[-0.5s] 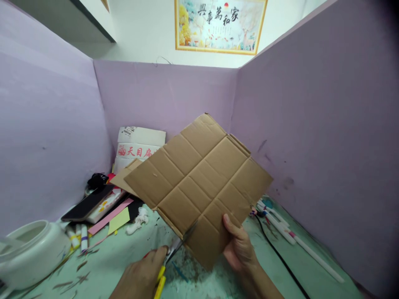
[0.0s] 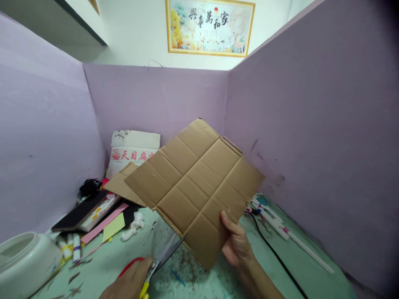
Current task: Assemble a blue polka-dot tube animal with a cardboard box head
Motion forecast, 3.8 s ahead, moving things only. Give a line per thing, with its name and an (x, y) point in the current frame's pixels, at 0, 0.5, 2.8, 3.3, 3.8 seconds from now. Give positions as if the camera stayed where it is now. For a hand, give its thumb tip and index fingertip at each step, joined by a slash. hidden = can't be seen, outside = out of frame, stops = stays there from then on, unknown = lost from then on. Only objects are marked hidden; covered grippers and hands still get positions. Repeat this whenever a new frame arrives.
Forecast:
yellow and red handled scissors: (142, 260) (123, 254) (157, 279) hidden hidden
cardboard sheet with red panda print: (195, 189) (201, 199) (196, 196) (198, 197) (195, 200)
right hand: (222, 211)/(219, 203) (228, 225)/(231, 218) (220, 226)/(218, 214) stops

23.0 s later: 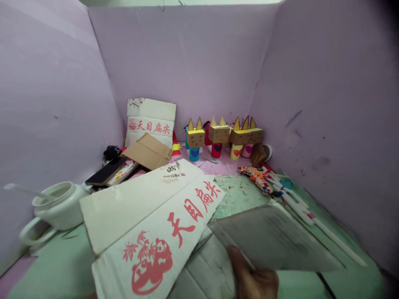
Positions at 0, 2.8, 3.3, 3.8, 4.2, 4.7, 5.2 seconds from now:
yellow and red handled scissors: hidden hidden (180, 239) (143, 220) (135, 200) (141, 202) (144, 202)
cardboard sheet with red panda print: (156, 228) (175, 218) (166, 199) stops
plain white cardboard strip: (249, 249) (243, 226) (242, 227) (234, 221) (235, 226) (233, 225) (231, 224)
right hand: (231, 248)/(235, 249) (247, 223)/(246, 220) (253, 212)/(250, 203) (244, 188)/(241, 185) (246, 188)/(239, 186) (243, 190)/(246, 177) (239, 198)/(242, 180)

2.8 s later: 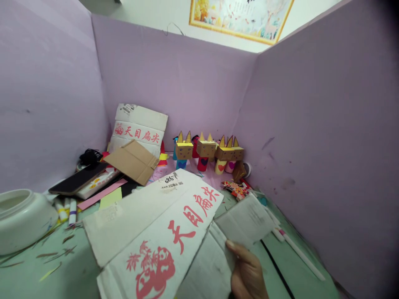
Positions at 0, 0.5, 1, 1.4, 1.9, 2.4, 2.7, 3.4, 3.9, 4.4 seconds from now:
yellow and red handled scissors: hidden (158, 262) (117, 239) (110, 214) (117, 217) (120, 216) (121, 216) (120, 217) (121, 218) (103, 214)
cardboard sheet with red panda print: (157, 237) (149, 215) (149, 215) (149, 215) (149, 215) (149, 215) (149, 215) (149, 215) (145, 212) (148, 212)
plain white cardboard strip: (226, 245) (224, 246) (217, 240) (217, 244) (215, 244) stops
right hand: (228, 241)/(227, 238) (234, 229)/(232, 220) (227, 204)/(224, 201) (228, 204)/(222, 201) (226, 206)/(229, 192) (222, 214)/(225, 195) (221, 213)/(224, 194) (218, 207)/(224, 192) (163, 220)/(163, 212) (164, 218)/(166, 208)

